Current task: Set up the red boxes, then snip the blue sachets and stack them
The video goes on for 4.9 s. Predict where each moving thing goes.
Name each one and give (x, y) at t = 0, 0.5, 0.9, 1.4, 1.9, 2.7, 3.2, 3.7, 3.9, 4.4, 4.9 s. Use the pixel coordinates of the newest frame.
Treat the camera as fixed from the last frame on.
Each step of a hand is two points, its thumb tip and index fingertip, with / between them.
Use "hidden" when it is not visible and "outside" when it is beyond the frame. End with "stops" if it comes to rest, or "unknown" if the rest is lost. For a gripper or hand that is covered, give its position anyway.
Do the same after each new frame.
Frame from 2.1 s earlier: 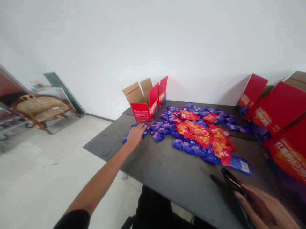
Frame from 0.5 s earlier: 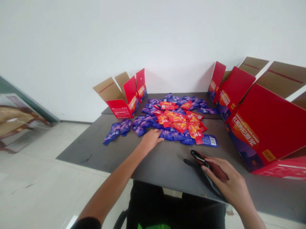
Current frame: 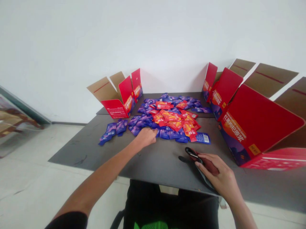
black and dark red hand tool: (203, 165) (203, 162) (204, 161) (197, 157) (173, 153) (158, 172) (157, 170) (157, 170) (167, 147) (166, 149) (163, 155)
blue sachet: (157, 133) (152, 140) (170, 164) (170, 167) (169, 168) (172, 159) (172, 158) (172, 158) (169, 167) (170, 167) (169, 171)
left hand: (153, 137)/(156, 133) (144, 145)/(150, 140) (160, 179)/(171, 170) (162, 189)/(168, 180) (161, 191)/(168, 183) (161, 191)/(167, 184) (161, 190)/(167, 185) (161, 190)/(168, 185) stops
right hand: (199, 164)/(199, 156) (200, 162)/(201, 155) (200, 160)/(202, 154) (192, 158)/(194, 150) (172, 156)/(170, 148) (162, 171)/(158, 163) (161, 170)/(157, 163) (161, 170)/(156, 163) (166, 153)/(164, 147) (166, 154)/(164, 147) (164, 158)/(161, 152)

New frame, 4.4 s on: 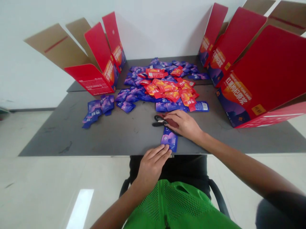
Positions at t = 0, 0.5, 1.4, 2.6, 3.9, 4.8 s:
black and dark red hand tool: (167, 122) (163, 128) (168, 118) (207, 133) (194, 126) (160, 143)
blue sachet: (170, 138) (170, 142) (170, 137) (172, 138) (169, 132) (170, 126)
left hand: (166, 158)/(172, 152) (166, 158)/(172, 152) (166, 157)/(172, 152) (177, 130)/(171, 121) (177, 162)/(178, 152) (169, 159)/(174, 154)
right hand: (167, 126)/(164, 120) (165, 131)/(161, 126) (167, 123)/(164, 117) (204, 134)/(206, 127) (192, 128)/(191, 119) (166, 141)/(159, 136)

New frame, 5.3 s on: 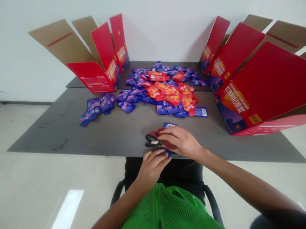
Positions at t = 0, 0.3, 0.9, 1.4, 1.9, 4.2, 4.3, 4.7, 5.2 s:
black and dark red hand tool: (161, 141) (167, 120) (164, 125) (160, 143) (186, 125) hidden hidden (206, 133) (206, 131)
blue sachet: (169, 132) (169, 137) (168, 140) (170, 130) (169, 137) (93, 107) stops
left hand: (165, 163)/(171, 159) (165, 163)/(171, 159) (165, 162)/(171, 159) (166, 162)/(171, 159) (170, 162)/(175, 149) (107, 107)/(102, 105) (106, 108)/(101, 106) (118, 116)/(112, 109) (134, 113)/(131, 107)
right hand: (165, 140)/(160, 134) (167, 124)/(164, 118) (164, 127)/(161, 122) (164, 144)/(159, 139) (185, 129)/(183, 120) unknown

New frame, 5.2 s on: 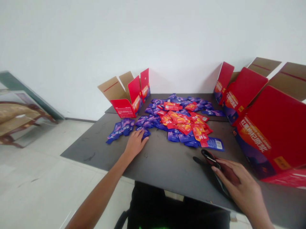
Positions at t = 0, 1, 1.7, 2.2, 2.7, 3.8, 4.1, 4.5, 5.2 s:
black and dark red hand tool: (219, 169) (219, 169) (181, 160) (179, 160) (180, 159) (168, 177) (180, 156) (173, 170) (180, 153)
blue sachet: (144, 133) (178, 176) (176, 178) (176, 178) (176, 178) (181, 168) (177, 176) (175, 184) (176, 178)
left hand: (148, 137)/(146, 131) (171, 198)/(177, 192) (164, 199)/(177, 192) (163, 198)/(177, 194) (166, 200)/(178, 195) stops
right hand: (216, 171)/(218, 162) (214, 168)/(216, 161) (180, 164)/(178, 156) (178, 164)/(177, 157) (179, 165)/(177, 156) (172, 180)/(168, 170) (178, 162)/(176, 154) (174, 174)/(171, 165) (177, 160)/(176, 152)

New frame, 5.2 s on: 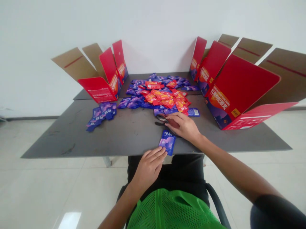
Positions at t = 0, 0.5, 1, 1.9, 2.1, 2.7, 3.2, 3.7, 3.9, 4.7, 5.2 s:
black and dark red hand tool: (168, 122) (165, 128) (167, 122) (191, 126) (198, 128) (202, 128) (201, 128) (177, 131) (161, 139) (161, 124) (159, 126)
blue sachet: (167, 142) (167, 144) (167, 140) (168, 140) (169, 141) (163, 140) (163, 134) (163, 138) (161, 129) (163, 138) (163, 140)
left hand: (162, 160)/(169, 152) (162, 160)/(170, 152) (162, 160)/(170, 151) (170, 156)/(170, 147) (171, 155)/(173, 144) (156, 127)/(156, 126) (176, 152)/(174, 139) (164, 160)/(169, 153) (164, 161)/(169, 154) (163, 158)/(168, 154) (163, 157)/(168, 154)
right hand: (166, 128)/(165, 121) (165, 132)/(163, 125) (167, 126)/(165, 120) (188, 128)/(189, 121) (195, 129)/(197, 123) (198, 129)/(201, 123) (197, 129)/(200, 123) (177, 134)/(176, 126) (161, 140)/(158, 133) (161, 129)/(158, 123) (160, 130)/(157, 123)

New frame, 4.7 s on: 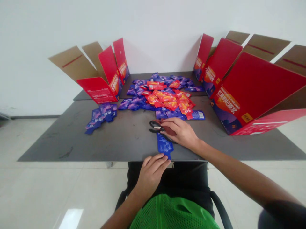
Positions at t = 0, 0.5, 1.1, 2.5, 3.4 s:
black and dark red hand tool: (163, 128) (161, 130) (156, 150) (157, 134) (162, 125)
blue sachet: (164, 144) (165, 146) (164, 134) (165, 147) (165, 142)
right hand: (163, 134)/(159, 127) (162, 135)/(159, 128) (160, 147)/(155, 141) (160, 138)/(156, 131) (163, 131)/(160, 126)

